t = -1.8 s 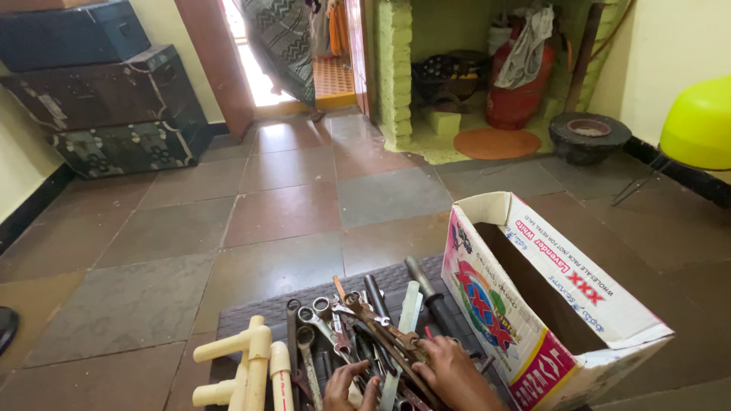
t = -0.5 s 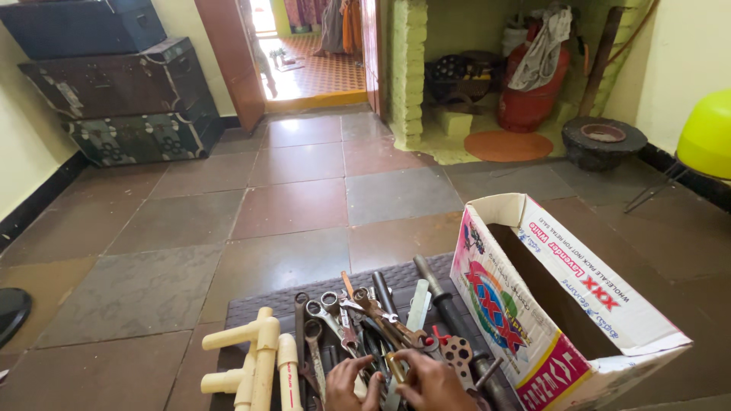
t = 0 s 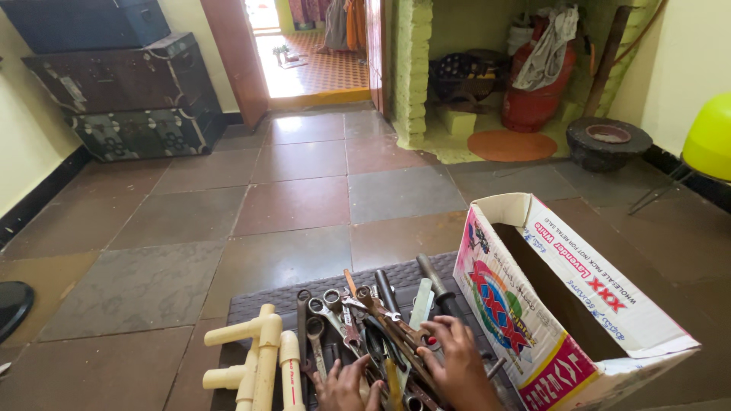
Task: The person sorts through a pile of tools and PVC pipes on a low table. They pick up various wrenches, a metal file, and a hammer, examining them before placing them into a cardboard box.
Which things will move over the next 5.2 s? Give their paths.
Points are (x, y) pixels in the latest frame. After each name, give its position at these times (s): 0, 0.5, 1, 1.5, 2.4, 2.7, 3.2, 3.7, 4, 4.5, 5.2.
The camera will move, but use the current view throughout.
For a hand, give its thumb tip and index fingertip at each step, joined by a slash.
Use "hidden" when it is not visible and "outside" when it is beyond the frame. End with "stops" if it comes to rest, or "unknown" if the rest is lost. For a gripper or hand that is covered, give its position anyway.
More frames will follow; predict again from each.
short rusty open-end wrench: hidden (404, 330) (435, 303) (357, 359) (338, 371) stops
tiny silver spanner: hidden hidden (383, 288) (261, 282) stops
left hand: (379, 383)/(365, 353) (386, 379)/(379, 360) (344, 360)/(330, 336) (333, 376)/(320, 358) (345, 383)/(331, 363) (388, 405)/(367, 372) outside/(374, 397) (390, 400)/(371, 386) (391, 403)/(368, 387) (383, 398)/(363, 371) outside/(433, 405)
right hand: (420, 350)/(425, 326) (417, 344)/(415, 327) (467, 326)/(461, 316) (387, 382)/(382, 375) (422, 365)/(420, 355) (441, 365)/(442, 350) (433, 369)/(438, 363) (436, 371)/(444, 367) (434, 371)/(436, 365) (460, 356)/(451, 345) (453, 378)/(455, 362)

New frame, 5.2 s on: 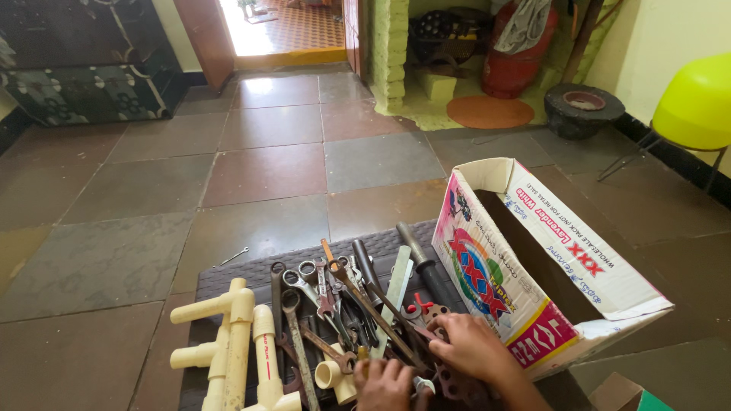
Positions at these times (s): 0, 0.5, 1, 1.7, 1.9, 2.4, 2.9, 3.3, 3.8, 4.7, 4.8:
flat multi-hole spanner: (448, 365) (448, 365) (448, 365) (435, 332) (439, 337) (425, 349) (436, 353) (439, 350) (370, 357) (330, 349) (325, 332)
reddish-brown double open-end wrench: (427, 340) (427, 340) (427, 340) (422, 337) (428, 340) (391, 359) (288, 342) (297, 341) (305, 348) (291, 357) (289, 359)
rusty T-handle socket wrench: (457, 339) (457, 339) (457, 339) (457, 339) (457, 339) (457, 339) (457, 339) (457, 339) (457, 339) (426, 344) (427, 344)
left hand: (430, 391)/(412, 370) (330, 353)/(312, 336) (339, 362)/(331, 334) (401, 380)/(388, 356) (401, 380)/(390, 356) (379, 351)/(385, 337) (315, 345)/(292, 318) (319, 361)/(295, 331) (320, 361)/(299, 342) (357, 362)/(335, 329) (373, 370)/(353, 329)
right hand: (432, 344)/(434, 328) (438, 330)/(427, 315) (350, 376)/(338, 345) (440, 387)/(433, 323) (449, 371)/(446, 314) (405, 347)/(391, 322) (435, 341)/(439, 313) (437, 338)/(436, 307) (375, 352)/(368, 348) (418, 350)/(420, 337) (416, 348)/(421, 334)

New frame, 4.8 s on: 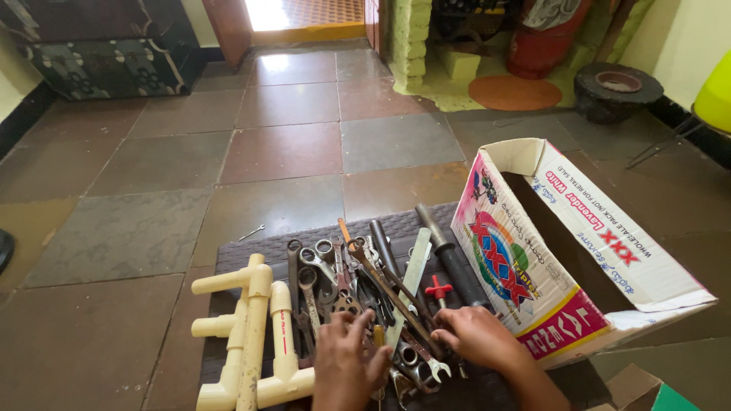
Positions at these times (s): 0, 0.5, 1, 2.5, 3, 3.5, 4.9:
flat multi-hole spanner: (348, 314) (340, 336) stops
reddish-brown double open-end wrench: (317, 341) (305, 355) stops
rusty T-handle socket wrench: (453, 331) (438, 302) (412, 351) (384, 342) (387, 343) (387, 343) (374, 363)
long rusty combination wrench: (397, 303) (397, 303) (397, 303) (397, 303) (397, 303) (381, 303) (418, 290)
left hand: (390, 354)/(371, 312) (434, 400)/(419, 368) (376, 330)/(378, 326) (362, 338)/(352, 328) (370, 344)/(357, 332) (388, 357)/(381, 343) (342, 360)/(338, 343)
right hand: (434, 334)/(438, 321) (449, 316)/(457, 312) (437, 306)/(440, 291) (430, 326)/(432, 308) (439, 311)/(438, 289) (416, 333)/(421, 327) (438, 305)/(440, 301)

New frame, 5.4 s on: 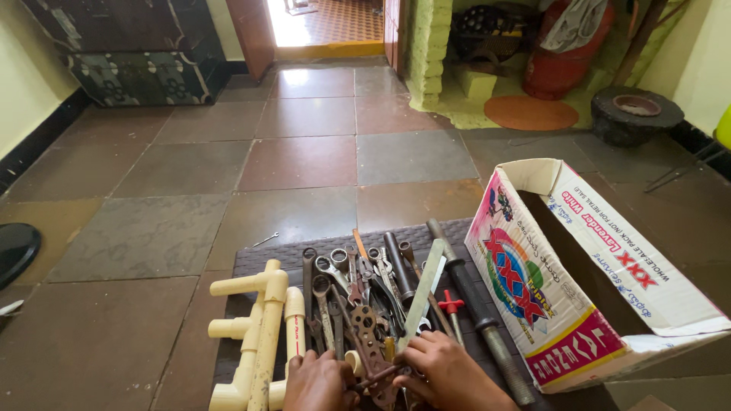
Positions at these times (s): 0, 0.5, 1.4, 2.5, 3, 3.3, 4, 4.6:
rusty T-handle socket wrench: (378, 374) (381, 366) (413, 329) (454, 318) (460, 316) (468, 314) (449, 323) (453, 319)
left hand: (354, 403)/(350, 387) (373, 391)/(362, 380) (421, 360)/(411, 340) (401, 406)/(379, 354) stops
right hand: (397, 382)/(407, 363) (406, 368)/(409, 351) (421, 335)/(413, 315) (457, 307)/(478, 292) (471, 308)/(488, 303) (461, 314)/(477, 309) (435, 332)/(439, 303) (472, 330)/(479, 292)

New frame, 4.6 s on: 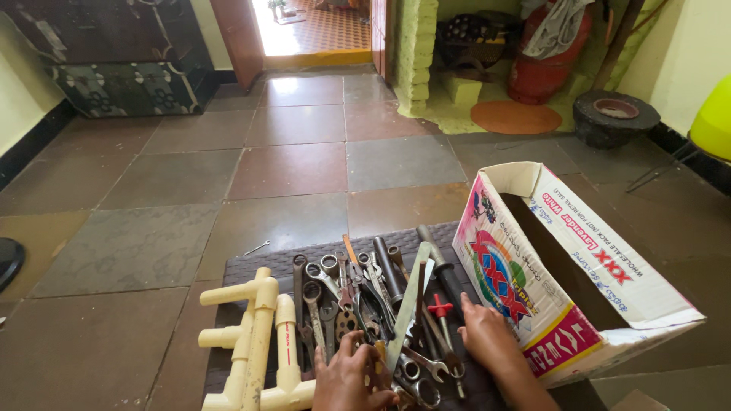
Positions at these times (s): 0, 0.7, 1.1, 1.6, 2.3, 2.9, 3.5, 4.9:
flat multi-hole spanner: (348, 328) (351, 333) (330, 323) (383, 348) (541, 274) (579, 293) hidden hidden
long black and steel rod: (458, 298) (463, 303) (475, 303) stops
left hand: (392, 402)/(374, 357) (351, 335)/(345, 316) (278, 329)/(309, 312) (322, 328)/(353, 319) (318, 332)/(334, 326) (318, 334)/(331, 329) (324, 338)/(317, 333) (351, 351)/(342, 353)
right hand: (460, 329)/(466, 293) (451, 327)/(456, 302) (437, 320)/(437, 303) (418, 338)/(406, 328) (577, 293)/(584, 277) (601, 291)/(599, 269) (588, 292)/(587, 280) (438, 333)/(443, 324)

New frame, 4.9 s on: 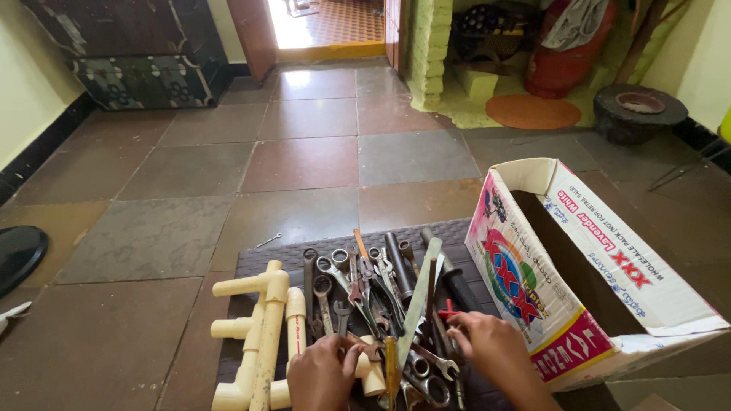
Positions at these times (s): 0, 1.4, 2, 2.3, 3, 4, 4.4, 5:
rusty T-handle socket wrench: (434, 319) (463, 314) (396, 309) (358, 307) (369, 306) (495, 253) (672, 232) (588, 274)
left hand: (360, 347)/(351, 349) (405, 343)/(388, 314) (410, 353)/(419, 349) (374, 338)/(388, 336) (395, 340)/(403, 330) (388, 338)/(392, 330) (390, 343)/(395, 335) (389, 343)/(393, 336)
right hand: (448, 332)/(453, 323) (461, 350)/(454, 345) (449, 344)/(431, 349) (414, 368)/(412, 373) (403, 355)/(386, 352) (510, 302)/(506, 285) (673, 311)/(694, 282) (617, 317)/(620, 297)

